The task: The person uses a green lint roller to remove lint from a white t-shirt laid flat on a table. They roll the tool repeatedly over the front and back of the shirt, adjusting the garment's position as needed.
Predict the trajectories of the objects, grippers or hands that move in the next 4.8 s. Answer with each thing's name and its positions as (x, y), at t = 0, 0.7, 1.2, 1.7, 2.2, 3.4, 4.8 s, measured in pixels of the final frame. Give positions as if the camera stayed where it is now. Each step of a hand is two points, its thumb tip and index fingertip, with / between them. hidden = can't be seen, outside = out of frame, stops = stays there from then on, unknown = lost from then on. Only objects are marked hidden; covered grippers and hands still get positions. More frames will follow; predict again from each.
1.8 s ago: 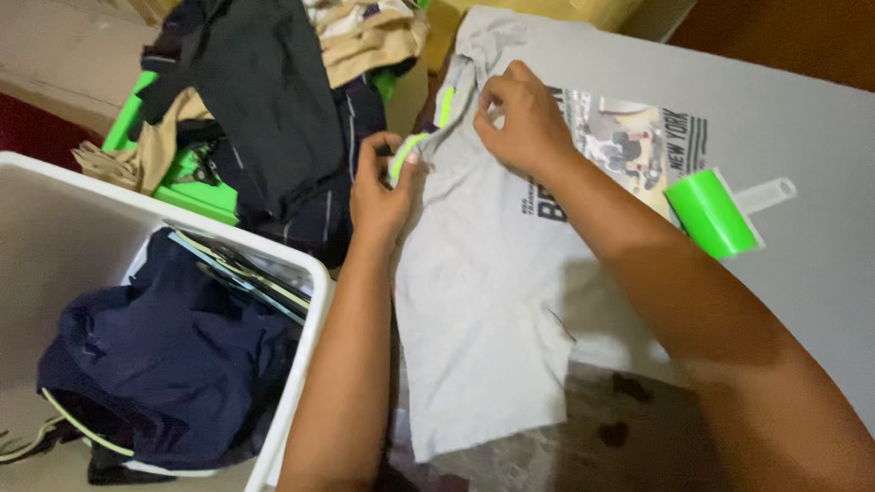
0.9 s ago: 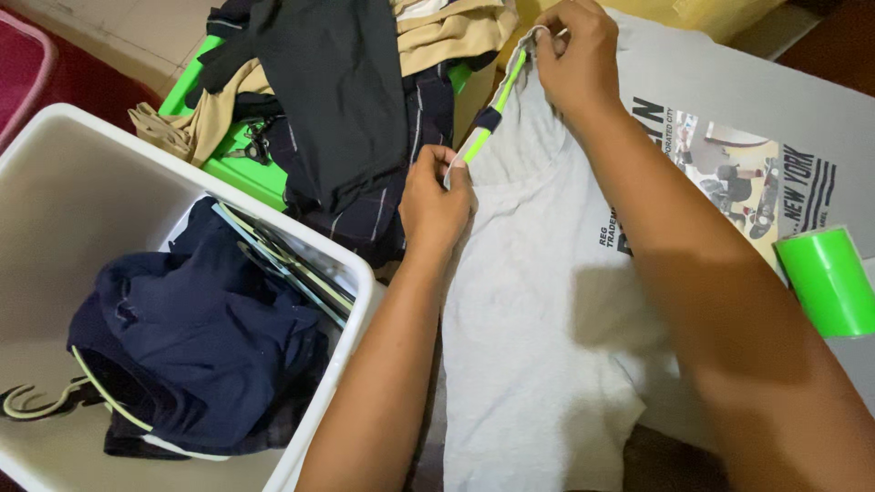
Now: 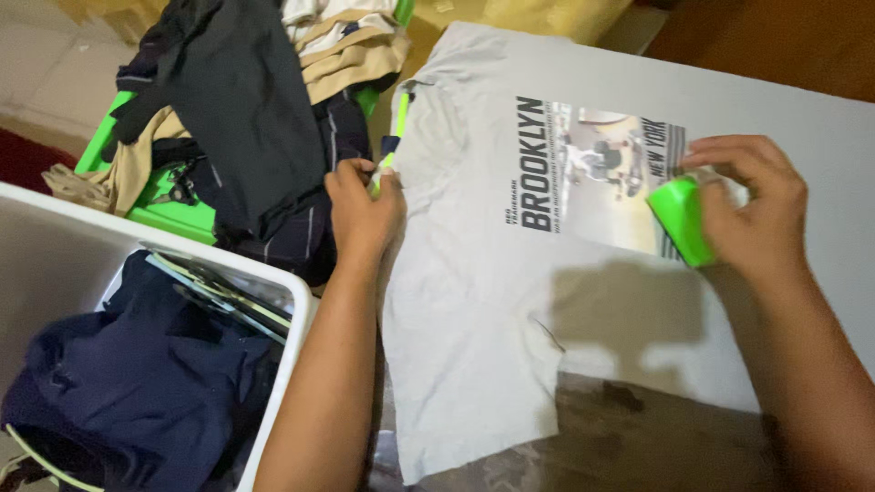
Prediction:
green lint roller with white handle: (692, 219) (689, 244) (607, 283) (621, 282) (611, 270) (610, 272) (664, 310)
white Brooklyn print t-shirt: (636, 212) (651, 233) stops
left hand: (390, 172)/(367, 166) (520, 278)/(532, 249) (516, 269)/(531, 244) (518, 268)/(533, 242) (513, 260)/(529, 238) (515, 270)/(527, 244) (598, 323)/(594, 307)
right hand: (716, 174)/(687, 165) (727, 272)/(721, 241) (646, 317)/(633, 292) (661, 311)/(650, 288) (650, 298)/(640, 276) (647, 298)/(635, 278) (694, 345)/(691, 316)

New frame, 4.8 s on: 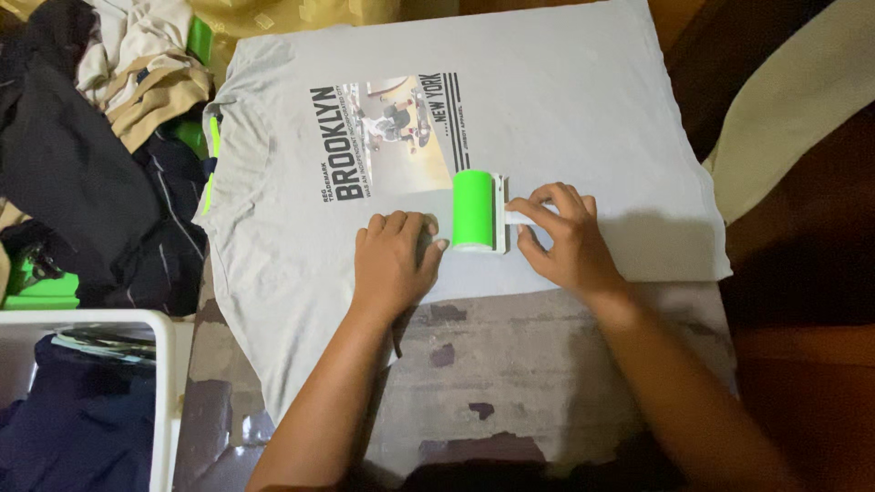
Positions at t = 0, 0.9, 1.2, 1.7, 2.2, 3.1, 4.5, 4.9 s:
left hand: (439, 245)/(430, 231) (439, 242)/(429, 235) (436, 241)/(428, 234) (431, 235)/(426, 232) (428, 233)/(423, 230) (428, 223)/(413, 226) stops

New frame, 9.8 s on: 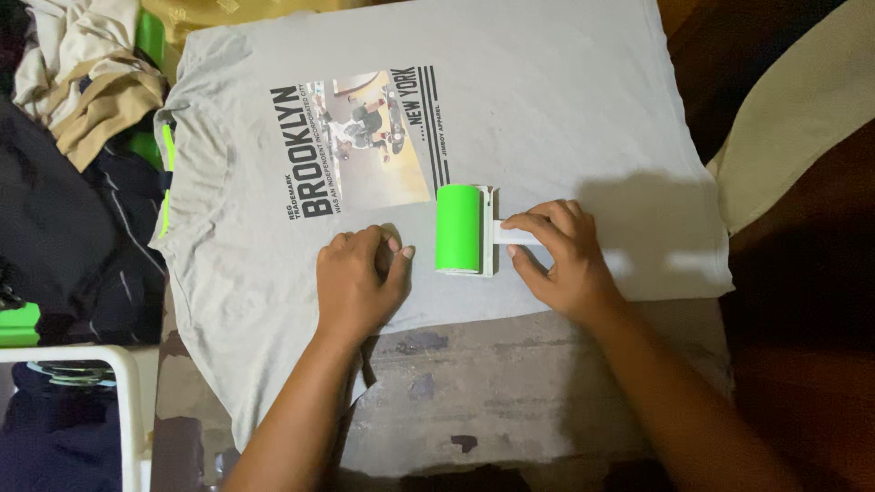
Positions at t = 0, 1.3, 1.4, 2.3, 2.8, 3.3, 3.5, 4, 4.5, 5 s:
green lint roller with white handle: (470, 231) (488, 222) (482, 223) (491, 221) (520, 219) (498, 220) (498, 222) (504, 219) (464, 212) (500, 219)
right hand: (512, 251)/(507, 230) (533, 239)/(524, 216) (527, 242)/(519, 219) (536, 235)/(530, 223) (564, 222)/(562, 220) (542, 230)/(541, 223) (543, 229)/(543, 223) (549, 227)/(551, 223) (505, 226)/(511, 219) (551, 239)/(558, 224)

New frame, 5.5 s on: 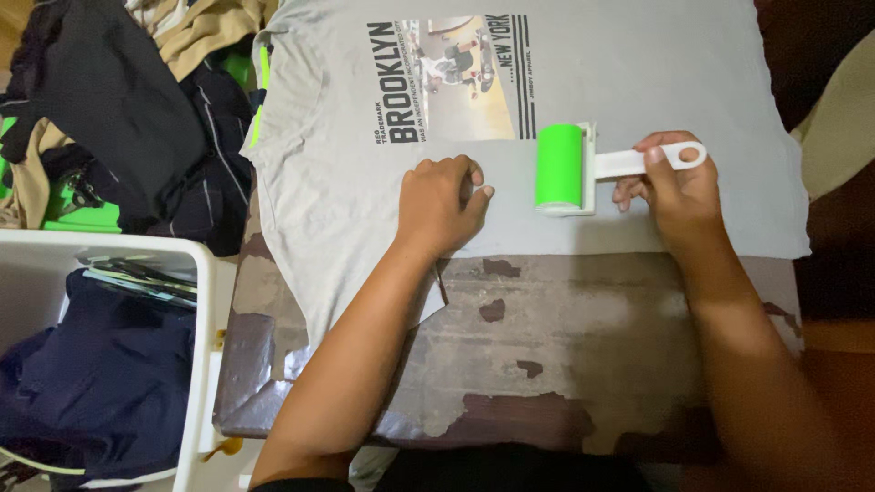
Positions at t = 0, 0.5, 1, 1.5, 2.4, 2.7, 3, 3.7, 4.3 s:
green lint roller with white handle: (577, 167) (571, 168) (568, 171) (565, 173) (564, 177) (564, 178) (563, 176) (557, 183) (550, 175)
right hand: (654, 148)/(643, 149) (635, 163)/(638, 152) (629, 168)/(633, 157) (627, 173)/(629, 162) (626, 172)/(630, 164) (625, 172)/(629, 164) (625, 177)/(629, 165) (617, 182)/(621, 172) (607, 203)/(608, 185)

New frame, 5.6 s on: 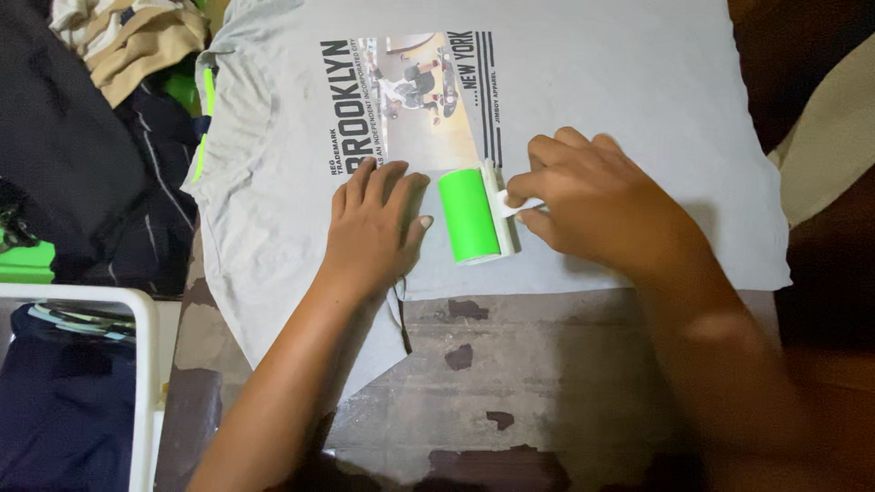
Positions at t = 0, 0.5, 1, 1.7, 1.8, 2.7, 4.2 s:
green lint roller with white handle: (480, 212) (519, 206) (521, 209) (445, 198) (407, 195) (270, 197) (295, 193)
left hand: (423, 223)/(421, 179) (422, 220)/(421, 178) (421, 223)/(422, 182) (259, 169)/(252, 149) (223, 167)/(218, 155) (220, 204)/(203, 168) (241, 230)/(210, 182)
right hand: (528, 217)/(515, 205) (561, 209)/(557, 200) (576, 216)/(575, 208) (496, 206)/(486, 183) (464, 211)/(460, 191) (316, 200)/(305, 175) (348, 193)/(337, 175)

